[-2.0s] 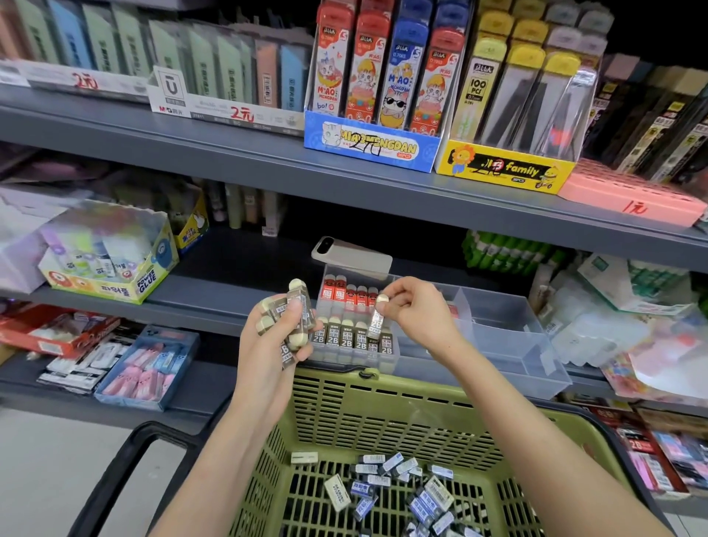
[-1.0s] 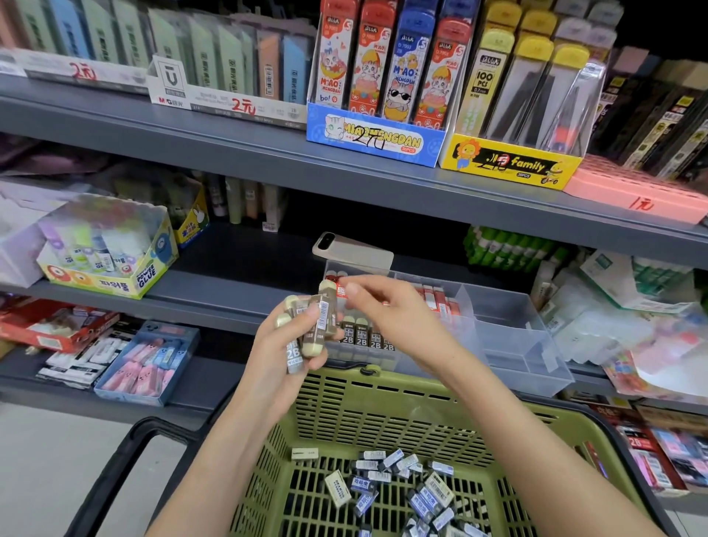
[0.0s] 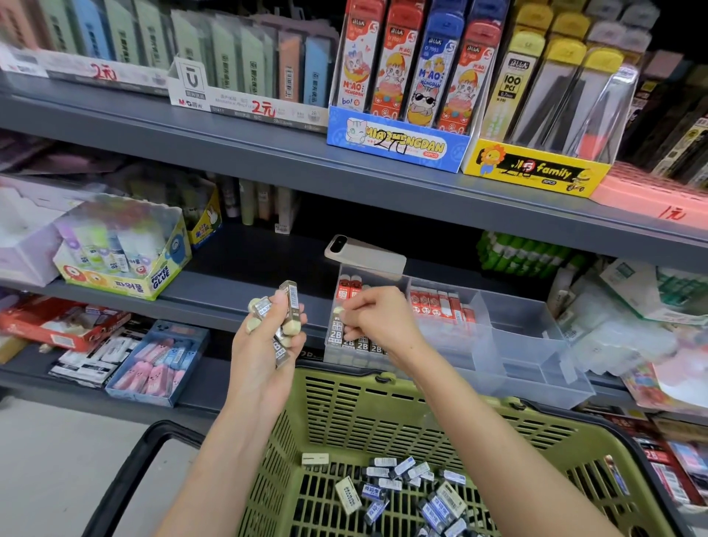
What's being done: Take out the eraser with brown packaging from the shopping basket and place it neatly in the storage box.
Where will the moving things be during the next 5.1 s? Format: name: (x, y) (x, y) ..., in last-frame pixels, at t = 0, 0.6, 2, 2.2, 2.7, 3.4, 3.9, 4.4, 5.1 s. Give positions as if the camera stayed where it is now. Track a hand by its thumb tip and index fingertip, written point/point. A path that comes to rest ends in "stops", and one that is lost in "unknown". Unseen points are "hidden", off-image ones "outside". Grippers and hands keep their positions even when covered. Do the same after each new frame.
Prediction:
bunch of brown erasers: (277, 319) (299, 331) (293, 320) (289, 328) (288, 335) (304, 327) (291, 345) (301, 337) hidden
brown 2B eraser: hidden hidden (307, 315) (331, 330) (381, 300) (366, 329) stops
brown 2B eraser: hidden hidden hidden hidden (293, 321) (308, 320) (391, 307) (378, 332) (379, 336)
brown 2B eraser: hidden hidden hidden hidden hidden hidden (290, 345) (300, 337) (412, 307)
left hand: (283, 294)/(291, 294) (310, 301)/(329, 312) (291, 295)/(308, 308) (299, 296)/(321, 315) (285, 303)/(312, 307) (295, 298)/(331, 311) (287, 298)/(315, 302) (295, 309)/(296, 295) (374, 352)/(375, 331)
right hand: (343, 314)/(338, 314) (315, 306)/(317, 306) (345, 298)/(343, 279) (302, 331)/(297, 288) (372, 301)/(381, 297) (360, 304)/(359, 296) (396, 286)/(390, 287) (389, 324)/(378, 322) (418, 287)/(415, 290)

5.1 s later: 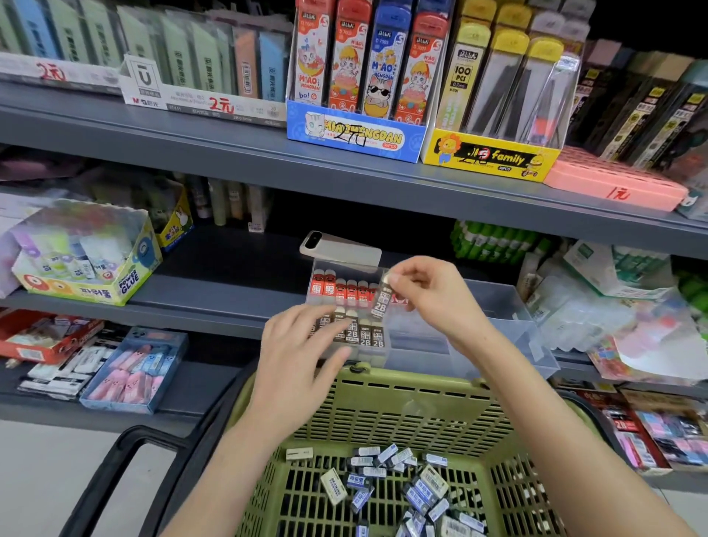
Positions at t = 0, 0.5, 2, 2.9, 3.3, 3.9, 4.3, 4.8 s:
brown 2B eraser: (383, 297) (380, 331) stops
handful of brown erasers: hidden hidden hidden outside (388, 496) (320, 422) (291, 404) (284, 403)
brown 2B eraser: hidden hidden hidden outside (442, 463) hidden hidden hidden
left hand: (346, 342)/(348, 322) (352, 361)/(353, 340) outside outside (391, 497)/(402, 492) (352, 405)/(349, 403) (316, 373)/(315, 373) (310, 367)/(310, 370)
right hand: (388, 277)/(385, 279) (376, 307)/(373, 306) outside outside (453, 483)/(448, 485) (404, 494)/(406, 474) outside outside/(311, 518)

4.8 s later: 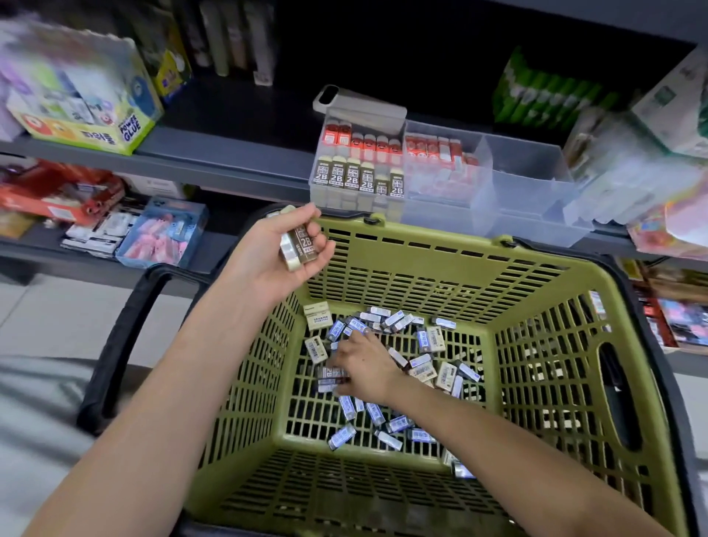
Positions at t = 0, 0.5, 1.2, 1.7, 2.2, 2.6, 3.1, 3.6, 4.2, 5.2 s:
handful of brown erasers: (295, 244) (305, 255) (384, 324) (363, 320) (382, 329) (397, 266) (427, 180) (434, 170) (447, 168) (435, 192)
beige eraser: hidden hidden hidden hidden (442, 286) (476, 224) (529, 153) (509, 177) (509, 177) hidden
beige eraser: hidden hidden hidden hidden (427, 302) (441, 257) (469, 160) (475, 150) (534, 138) hidden
left hand: (320, 209)/(321, 214) (347, 244)/(338, 240) (414, 313)/(415, 323) (398, 310)/(395, 310) (429, 302)/(428, 319) (448, 253)/(452, 257) (479, 141)/(475, 156) (479, 130)/(478, 153) (487, 130)/(488, 151) (446, 116)/(474, 167)
right hand: (333, 387)/(328, 360) (342, 372)/(342, 362) (409, 329)/(410, 332) (408, 395)/(409, 358) (415, 311)/(432, 266) (458, 248)/(457, 209) (510, 148)/(517, 147) (517, 147)/(505, 171) (532, 133)/(536, 123) (450, 178)/(456, 158)

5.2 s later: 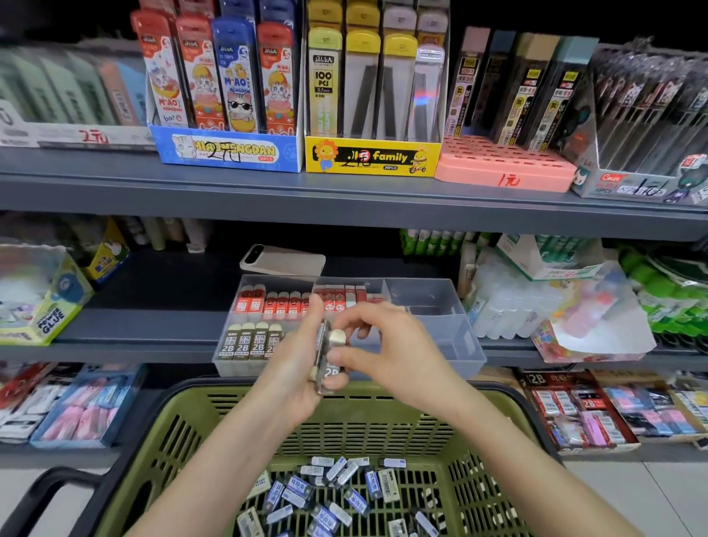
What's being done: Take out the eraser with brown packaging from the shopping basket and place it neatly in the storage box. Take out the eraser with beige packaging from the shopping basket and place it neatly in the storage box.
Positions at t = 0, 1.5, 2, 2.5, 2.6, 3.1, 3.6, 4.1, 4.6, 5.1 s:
handful of brown erasers: (325, 357) (206, 359) (163, 336) (196, 319) (206, 324) (256, 319) (242, 337) hidden hidden hidden
left hand: (322, 292)/(359, 326) (212, 325)/(245, 326) (160, 328)/(176, 318) (188, 331)/(197, 315) (195, 332)/(200, 312) (214, 338)/(217, 319) (228, 347)/(233, 325) (248, 406)/(253, 395) (312, 510)/(315, 463) (343, 481)/(344, 483)
right hand: (325, 353)/(326, 334) (229, 326)/(228, 322) (230, 323)/(231, 323) (200, 317)/(196, 310) (211, 318)/(211, 310) (259, 332)/(260, 328) (235, 334)/(251, 353) (342, 435)/(343, 441) (388, 500)/(409, 483) (366, 515)/(372, 477)

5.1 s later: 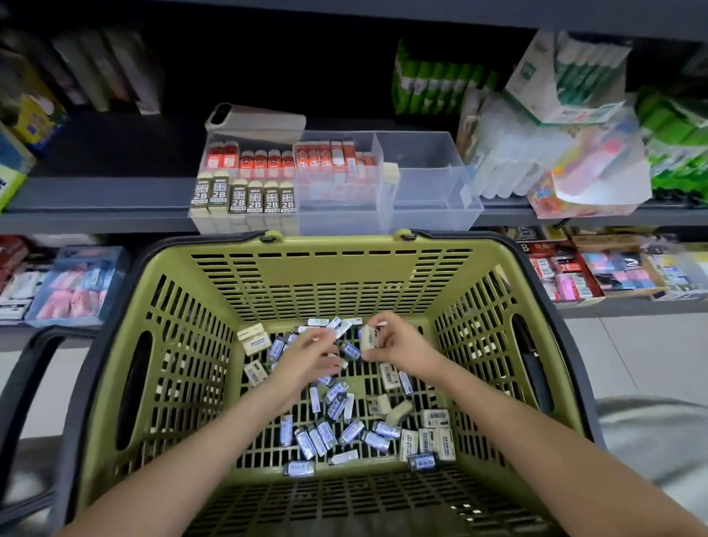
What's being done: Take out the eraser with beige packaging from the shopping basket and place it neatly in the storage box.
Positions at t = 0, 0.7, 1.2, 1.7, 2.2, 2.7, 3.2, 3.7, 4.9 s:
bunch of beige erasers: hidden (374, 385) (339, 339) (305, 347) (329, 375) (334, 370) (333, 374) (331, 370) (293, 236)
left hand: (338, 333)/(339, 335) (388, 390)/(383, 383) (342, 297)/(375, 329) (335, 351)/(333, 343) (365, 374)/(365, 360) (357, 377)/(356, 349) (357, 382)/(355, 356) (356, 374)/(353, 356) (260, 196)/(322, 211)
right hand: (361, 358)/(365, 330) (389, 377)/(386, 348) (339, 361)/(339, 319) (388, 425)/(385, 399) (339, 381)/(341, 367) (434, 448)/(417, 405) (419, 447)/(409, 408) (389, 391)/(391, 385) (430, 125)/(417, 143)

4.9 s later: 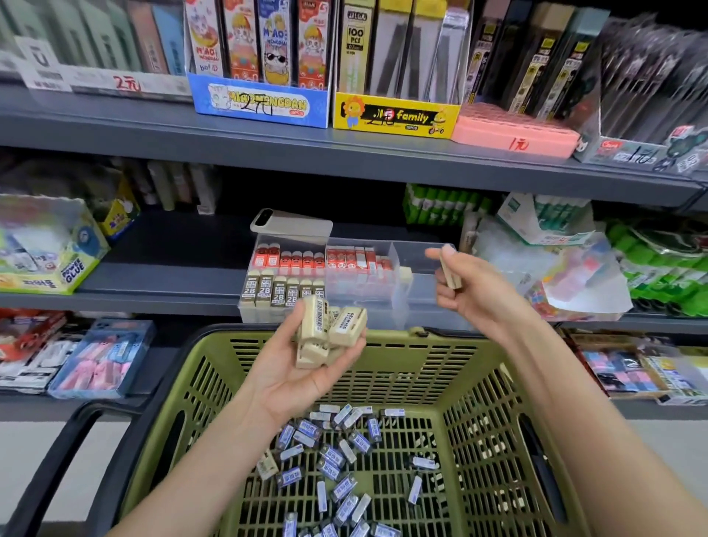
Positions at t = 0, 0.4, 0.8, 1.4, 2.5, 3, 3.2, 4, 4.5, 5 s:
bunch of beige erasers: (326, 331) (346, 269) (347, 254) (368, 260) (363, 269) (379, 287) (373, 287) (378, 287) (369, 291) (366, 289)
beige eraser: (450, 267) (441, 260) (404, 260) hidden (408, 260) stops
beige eraser: (347, 324) (364, 264) (364, 247) (385, 262) (415, 259) hidden hidden hidden hidden hidden
beige eraser: hidden hidden hidden hidden (359, 260) (403, 257) (444, 247) (432, 263) (423, 276) (423, 276)
beige eraser: hidden hidden hidden hidden hidden hidden (388, 279) (392, 279) (434, 255) (421, 258)
left hand: (305, 298)/(350, 310) (334, 249)/(366, 250) (340, 226)/(362, 229) (367, 243)/(388, 251) (363, 247)/(381, 254) (393, 251)/(405, 266) (387, 271)/(397, 275) (399, 270)/(408, 275) (383, 256)/(387, 274) (385, 267)/(396, 278)
right hand: (440, 247)/(429, 259) (437, 259)/(435, 251) (403, 259)/(399, 254) (385, 236)/(387, 275) (412, 248)/(404, 240) (402, 260)/(400, 247) (444, 238)/(442, 231) (393, 277)/(380, 267) (431, 252)/(435, 244) (421, 241)/(409, 246)

